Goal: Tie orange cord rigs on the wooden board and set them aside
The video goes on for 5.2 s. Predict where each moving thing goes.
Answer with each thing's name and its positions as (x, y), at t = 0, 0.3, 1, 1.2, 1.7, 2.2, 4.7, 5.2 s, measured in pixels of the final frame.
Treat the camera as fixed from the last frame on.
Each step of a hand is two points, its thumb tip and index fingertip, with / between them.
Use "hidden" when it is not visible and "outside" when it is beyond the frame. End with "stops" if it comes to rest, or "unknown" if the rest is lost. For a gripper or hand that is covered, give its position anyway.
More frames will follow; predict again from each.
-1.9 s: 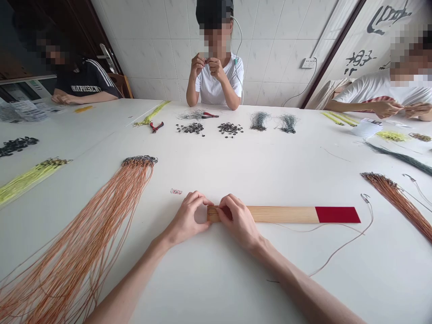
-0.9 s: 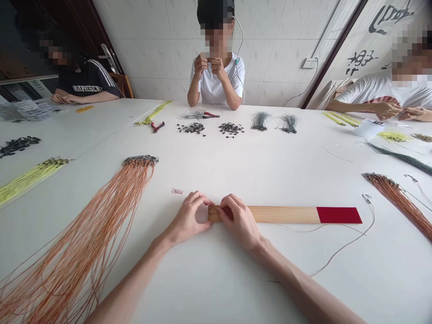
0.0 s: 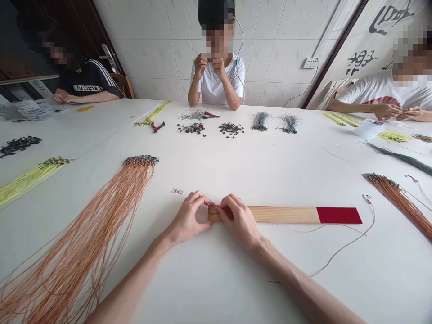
orange cord rig with metal hook: (290, 229) (289, 229) (289, 228) (290, 229) (290, 230) (280, 231) (92, 231) hidden
left hand: (210, 220)/(215, 209) (210, 220)/(215, 209) (210, 219)/(216, 209) (210, 219)/(216, 209) (212, 212)/(219, 203) (205, 201)/(206, 208) (152, 161)/(149, 165) (154, 163)/(150, 162)
right hand: (224, 209)/(224, 214) (225, 208)/(223, 214) (225, 208)/(224, 214) (225, 208)/(223, 214) (224, 205)/(223, 211) (220, 214)/(218, 223) unknown

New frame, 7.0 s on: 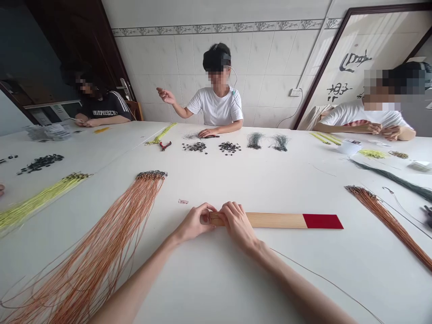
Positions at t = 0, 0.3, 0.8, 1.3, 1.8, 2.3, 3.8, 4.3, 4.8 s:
left hand: (216, 226)/(217, 214) (216, 225)/(217, 214) (212, 216)/(218, 212) (213, 217)/(217, 213) (212, 217)/(217, 214) (212, 218)/(217, 216) (212, 219)/(217, 217) (212, 219)/(217, 217) (212, 224)/(218, 217)

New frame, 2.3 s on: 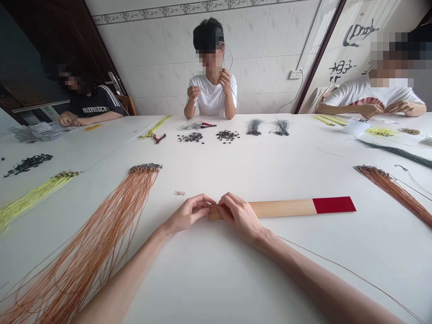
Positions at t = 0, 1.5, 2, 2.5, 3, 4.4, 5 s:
left hand: (210, 208)/(216, 206) (210, 209)/(216, 207) (210, 209)/(216, 207) (211, 214)/(217, 207) (212, 219)/(217, 208) stops

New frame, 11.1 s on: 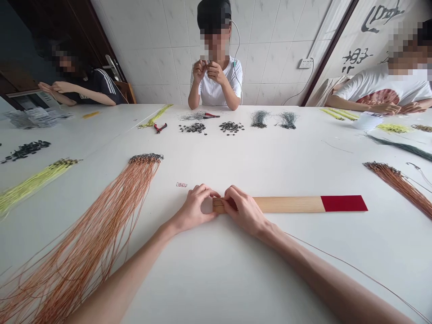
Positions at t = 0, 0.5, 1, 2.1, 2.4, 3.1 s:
left hand: (216, 212)/(222, 200) (216, 212)/(220, 202) (216, 212)/(220, 202) (216, 212)/(219, 201) (218, 212)/(221, 202) (215, 198)/(221, 201)

